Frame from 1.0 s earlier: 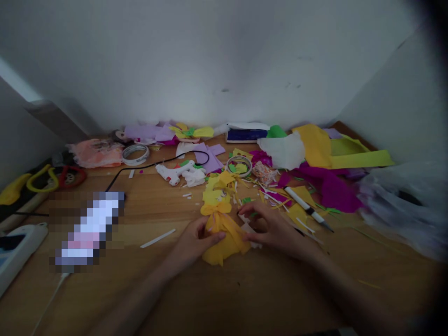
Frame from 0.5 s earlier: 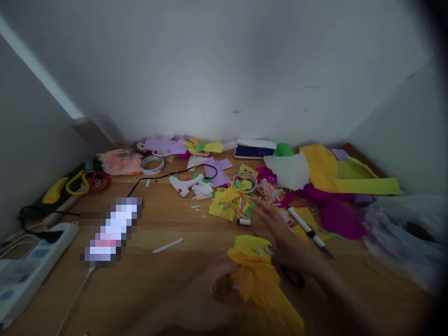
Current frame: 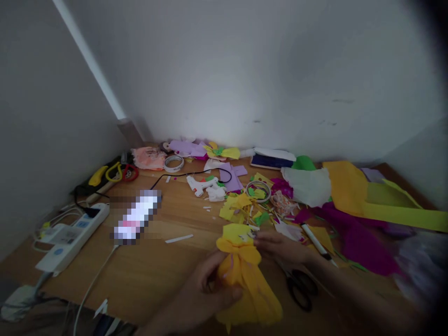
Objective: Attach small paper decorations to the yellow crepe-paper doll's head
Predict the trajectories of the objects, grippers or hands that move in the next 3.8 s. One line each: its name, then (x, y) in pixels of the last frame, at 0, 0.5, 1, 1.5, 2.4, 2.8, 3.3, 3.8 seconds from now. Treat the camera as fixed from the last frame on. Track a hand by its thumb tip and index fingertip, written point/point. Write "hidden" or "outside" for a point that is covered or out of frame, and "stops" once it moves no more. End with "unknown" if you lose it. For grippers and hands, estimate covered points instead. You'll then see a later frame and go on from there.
yellow crepe-paper doll: (244, 273) (223, 267) (214, 266) (232, 274) (222, 276) (216, 267) (205, 263) (206, 268)
left hand: (242, 290)/(247, 259) (223, 262)/(222, 220) (210, 261)/(211, 217) (226, 281)/(224, 231) (216, 279)/(214, 229) (212, 267)/(214, 225) (201, 263)/(201, 223) (201, 264)/(201, 224)
right hand: (257, 235)/(259, 249) (290, 166)/(292, 173) (267, 274)/(258, 269) (267, 208)/(269, 219) (255, 195)/(252, 199) (273, 177)/(274, 179) (268, 198)/(265, 187) (275, 190)/(267, 192)

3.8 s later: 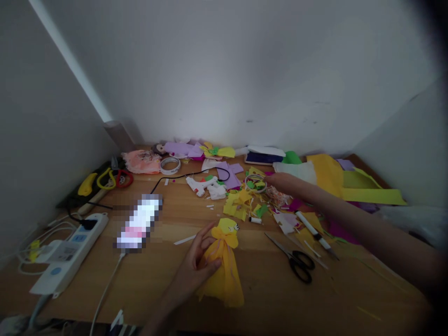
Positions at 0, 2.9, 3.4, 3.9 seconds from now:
yellow crepe-paper doll: (223, 260) hidden (176, 250) (190, 247)
right hand: (271, 183)/(264, 186) (210, 251)/(203, 227) (233, 192)/(231, 191) (245, 190)/(245, 191)

